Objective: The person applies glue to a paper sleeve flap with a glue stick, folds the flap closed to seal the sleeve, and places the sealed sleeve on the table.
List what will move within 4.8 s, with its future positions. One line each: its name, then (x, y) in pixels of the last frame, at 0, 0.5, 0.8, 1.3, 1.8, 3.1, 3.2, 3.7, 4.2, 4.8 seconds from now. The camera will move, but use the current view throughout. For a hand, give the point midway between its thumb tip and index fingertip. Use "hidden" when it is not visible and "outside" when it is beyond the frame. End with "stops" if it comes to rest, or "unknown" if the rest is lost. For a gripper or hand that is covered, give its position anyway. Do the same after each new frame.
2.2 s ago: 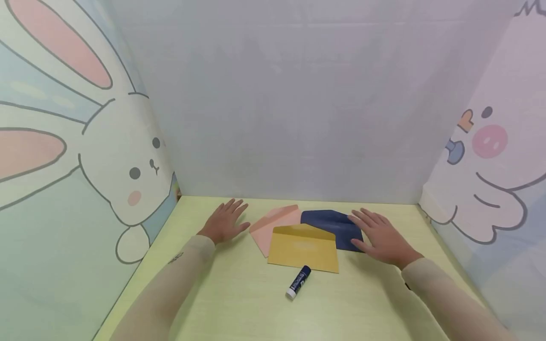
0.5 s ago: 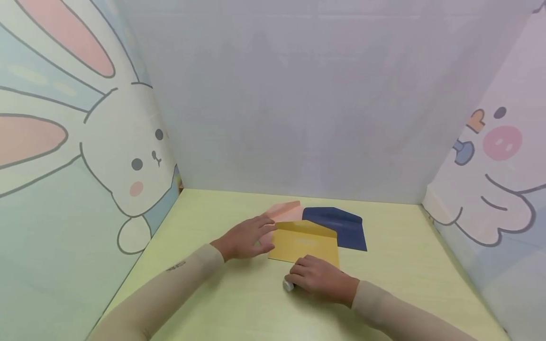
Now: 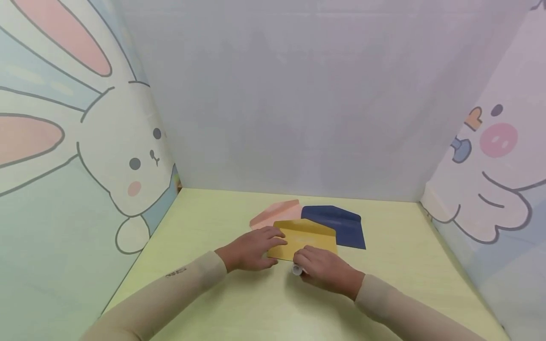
navy and white glue stick: (299, 268) (297, 261) (298, 261) (301, 258) (299, 257) (308, 252) (307, 251) (308, 252) (308, 249) (305, 236)
small navy glue stick cap: hidden (285, 257) (285, 256) (287, 252) (293, 251) (267, 231) (262, 228) (235, 225) stops
left hand: (282, 255) (288, 266) (287, 265) (291, 260) (289, 259) (270, 242) (264, 238) (233, 233) (233, 231) (296, 234)
right hand: (298, 272) (298, 268) (301, 269) (296, 262) (297, 265) (308, 259) (308, 259) (308, 260) (307, 256) (300, 239)

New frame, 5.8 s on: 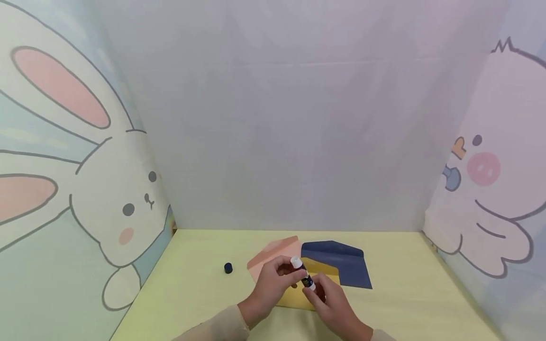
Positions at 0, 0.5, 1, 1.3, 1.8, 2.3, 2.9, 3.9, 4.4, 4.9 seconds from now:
left hand: (305, 273) (310, 278) (310, 280) (310, 280) (309, 282) (317, 296) (311, 304) (317, 301) (316, 300) (313, 302)
right hand: (305, 293) (306, 293) (308, 293) (310, 293) (308, 285) (308, 276) stops

